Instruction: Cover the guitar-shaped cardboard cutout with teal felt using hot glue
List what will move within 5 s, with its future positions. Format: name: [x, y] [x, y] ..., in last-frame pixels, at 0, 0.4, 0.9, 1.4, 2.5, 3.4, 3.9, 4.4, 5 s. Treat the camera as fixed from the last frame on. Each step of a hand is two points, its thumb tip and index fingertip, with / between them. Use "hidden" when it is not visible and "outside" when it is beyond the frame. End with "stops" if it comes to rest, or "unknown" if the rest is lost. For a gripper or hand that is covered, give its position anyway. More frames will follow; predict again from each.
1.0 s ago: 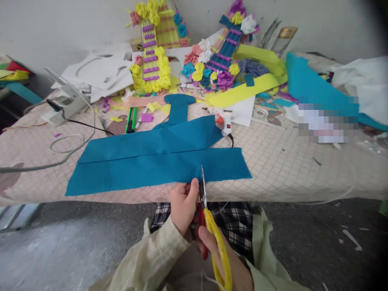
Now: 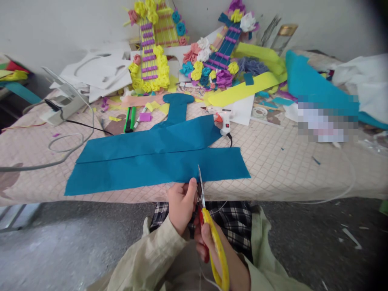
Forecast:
red and yellow scissors: [204, 217] [204, 217] [205, 218] [205, 215] [205, 211] [205, 209] [204, 207] stops
right hand: [204, 221]/[196, 228] [203, 222]/[195, 228] [200, 223]/[194, 230] [204, 219]/[194, 225] [204, 212]/[194, 221] [203, 209]/[193, 217] [201, 208]/[194, 216] [202, 204]/[192, 211] [203, 203]/[192, 212]

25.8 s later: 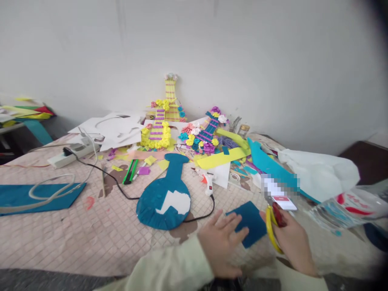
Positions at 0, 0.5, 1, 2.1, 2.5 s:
red and yellow scissors: [272, 217] [276, 228] [260, 220] [254, 214] [254, 214]
small teal felt square: [249, 223] [245, 258] [168, 199] [173, 199] [173, 201]
left hand: [245, 284]/[246, 238] [229, 251]/[232, 251] [160, 192]/[159, 185] [159, 193]/[164, 189] [162, 208]/[169, 194]
right hand: [267, 217]/[269, 213] [272, 232]/[273, 222] [261, 225]/[260, 214] [189, 198]/[189, 192] [192, 196]/[191, 192]

